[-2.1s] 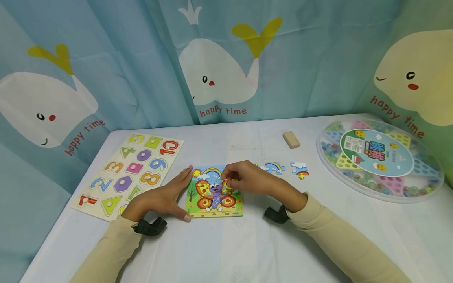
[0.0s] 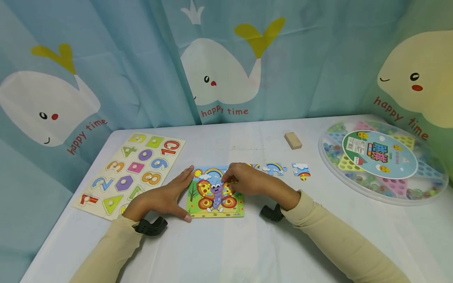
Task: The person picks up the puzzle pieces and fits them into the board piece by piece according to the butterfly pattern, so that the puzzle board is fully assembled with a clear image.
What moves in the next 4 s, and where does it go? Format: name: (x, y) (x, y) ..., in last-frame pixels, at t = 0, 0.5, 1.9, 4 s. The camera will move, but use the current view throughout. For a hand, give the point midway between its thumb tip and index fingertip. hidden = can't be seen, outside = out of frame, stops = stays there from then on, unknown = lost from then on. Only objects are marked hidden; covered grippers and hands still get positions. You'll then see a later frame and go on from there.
right hand: (234, 186) (235, 186) (254, 168) (261, 167)

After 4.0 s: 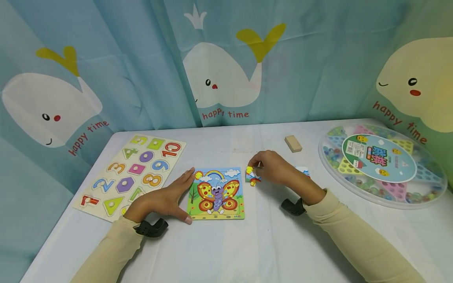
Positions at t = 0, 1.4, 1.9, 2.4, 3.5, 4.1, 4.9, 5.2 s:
sun puzzle piece: (252, 175) (239, 171) (228, 173) (217, 173) (202, 173) (200, 175) stops
right hand: (261, 169) (248, 166) (236, 167) (226, 168) (210, 169) (208, 171) (208, 174) (208, 175)

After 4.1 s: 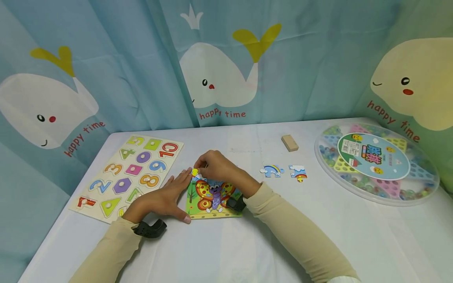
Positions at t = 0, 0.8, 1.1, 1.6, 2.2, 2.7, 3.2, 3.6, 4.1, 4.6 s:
right hand: (205, 171) (205, 174) (206, 175) (206, 177) (212, 168) (224, 163) (240, 162) (253, 162) (267, 163) (277, 165)

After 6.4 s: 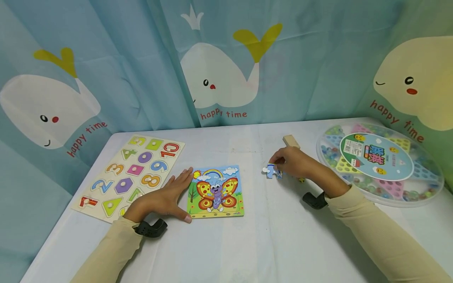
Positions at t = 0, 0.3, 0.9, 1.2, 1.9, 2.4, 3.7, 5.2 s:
rainbow puzzle piece: (272, 171) (269, 169) (261, 163) (256, 163) (236, 166) (227, 168) (212, 175) (211, 176)
right hand: (281, 166) (280, 164) (273, 158) (267, 158) (249, 159) (236, 162) (219, 172) (221, 175)

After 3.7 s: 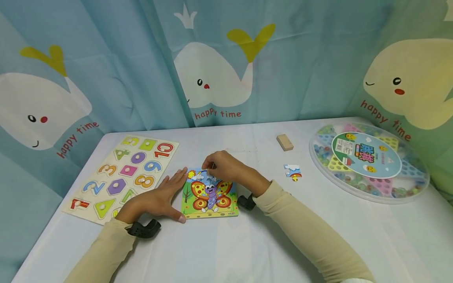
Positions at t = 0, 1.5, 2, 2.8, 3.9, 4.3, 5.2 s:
right hand: (214, 172) (215, 175) (215, 175) (216, 176) (217, 177) (220, 175) (246, 161)

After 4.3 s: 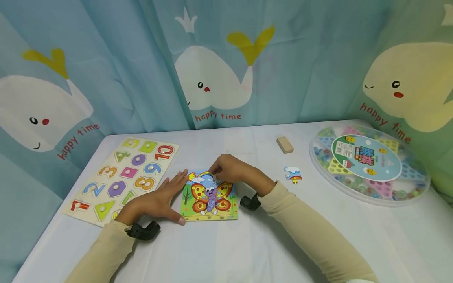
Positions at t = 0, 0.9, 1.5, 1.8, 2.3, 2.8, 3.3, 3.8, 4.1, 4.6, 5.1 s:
right hand: (220, 177) (246, 164) (263, 165) (272, 167) (284, 166) (294, 169) (296, 170) (296, 171) (297, 172) (299, 173) (300, 167)

